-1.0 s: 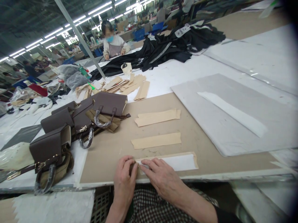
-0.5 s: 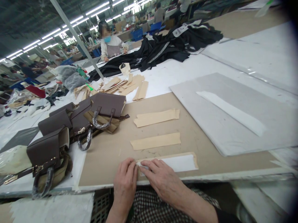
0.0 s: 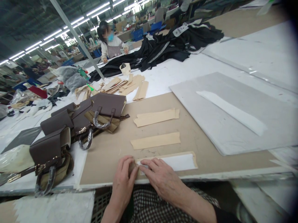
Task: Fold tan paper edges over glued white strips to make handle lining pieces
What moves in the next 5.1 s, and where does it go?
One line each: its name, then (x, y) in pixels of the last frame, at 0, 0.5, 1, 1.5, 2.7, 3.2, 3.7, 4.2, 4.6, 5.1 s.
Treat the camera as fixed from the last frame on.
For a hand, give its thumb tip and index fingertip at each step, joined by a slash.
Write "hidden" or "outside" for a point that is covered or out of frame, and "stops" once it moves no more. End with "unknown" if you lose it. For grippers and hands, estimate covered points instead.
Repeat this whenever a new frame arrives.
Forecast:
tan paper strip with white backing: (171, 162) (172, 162) (172, 162) (172, 162) (146, 175) (140, 172) (143, 172) (143, 172) (150, 172) (162, 174)
left hand: (135, 167)/(135, 163) (134, 169)/(138, 165) (135, 170)/(139, 166) (135, 171)/(140, 164) (135, 180)/(134, 164) (128, 166)/(129, 165) (127, 164)/(131, 166) (128, 174)/(131, 167) (131, 168)/(132, 168) (138, 175)/(143, 165)
right hand: (149, 175)/(139, 168) (149, 175)/(139, 167) (149, 175)/(138, 167) (149, 175)/(139, 167) (140, 169)/(140, 168) (140, 166)/(136, 164) (141, 165)/(134, 165) (148, 171)/(140, 166) (162, 172)/(154, 167) (177, 173)/(170, 169)

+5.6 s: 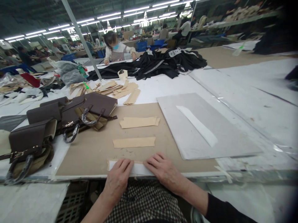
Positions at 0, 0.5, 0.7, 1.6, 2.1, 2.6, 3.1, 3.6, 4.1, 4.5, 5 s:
tan paper strip with white backing: (138, 168) (143, 169) (124, 167) (128, 167) (128, 167) (126, 166) (126, 166) (128, 167) (128, 167) (125, 169) (152, 180)
left hand: (128, 170)/(134, 162) (135, 166)/(140, 159) (150, 166)/(153, 159) (156, 170)/(160, 165) (155, 174)/(159, 165) (150, 168)/(155, 164) (149, 172)/(155, 165) (155, 170)/(161, 166) (153, 179)/(157, 166) (151, 175)/(154, 161) (161, 185)/(159, 180)
right hand: (148, 170)/(144, 165) (150, 167)/(147, 165) (161, 164)/(158, 161) (164, 175)/(159, 167) (166, 174)/(158, 159) (165, 174)/(157, 162) (166, 175)/(161, 166) (163, 178)/(158, 168) (169, 180)/(164, 172) (170, 182)/(164, 168) (170, 187)/(167, 182)

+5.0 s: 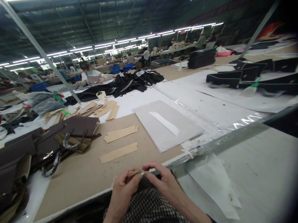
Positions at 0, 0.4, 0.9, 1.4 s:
tan paper strip with white backing: (134, 174) (133, 183) (135, 189) (132, 184)
left hand: (141, 175)/(140, 173) (140, 180)/(133, 179) (133, 179)/(134, 187) (126, 176)/(128, 181)
right hand: (146, 173)/(144, 171) (141, 173)/(139, 174) (138, 170)/(139, 177) (133, 171)/(133, 176)

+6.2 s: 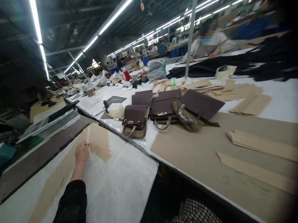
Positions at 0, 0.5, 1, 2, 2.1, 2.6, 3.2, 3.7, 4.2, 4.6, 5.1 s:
flat tan paper strip: (85, 139) (101, 175) outside (283, 217) (289, 219) (269, 218) outside (283, 216) stops
folded tan lining strip: (256, 173) (256, 173) (256, 173) (256, 173) (256, 173) (256, 173) (256, 173) outside outside outside outside
left hand: (90, 145)/(89, 144) (86, 188)/(95, 178) unknown

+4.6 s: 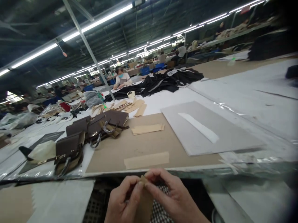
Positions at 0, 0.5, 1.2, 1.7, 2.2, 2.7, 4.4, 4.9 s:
folded tan lining strip: (145, 202) outside (148, 220) (144, 217) (143, 215) (142, 208) (145, 208) (152, 196)
left hand: (141, 184)/(145, 187) (137, 215)/(140, 201) (144, 211)/(149, 206) (143, 195)/(145, 201) (141, 192)/(143, 201) (137, 195)/(140, 199) (142, 198)/(144, 207) (126, 192)/(125, 193)
right hand: (147, 183)/(146, 183) (145, 201)/(139, 202) (149, 199)/(149, 208) (148, 180)/(144, 189) (140, 183)/(142, 192) (144, 189)/(139, 190) (144, 181)/(149, 192) unknown

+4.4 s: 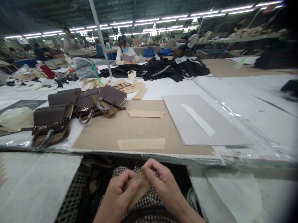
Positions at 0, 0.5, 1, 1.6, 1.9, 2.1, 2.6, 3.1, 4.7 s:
folded tan lining strip: (139, 189) (140, 181) (131, 191) (143, 201) (143, 203) (144, 205) (139, 175) (151, 141) (158, 111)
left hand: (140, 181)/(139, 188) (122, 173)/(119, 174) (131, 179)/(130, 175) (135, 181)/(136, 181) (136, 182)/(139, 182) (136, 181)/(138, 184) unknown

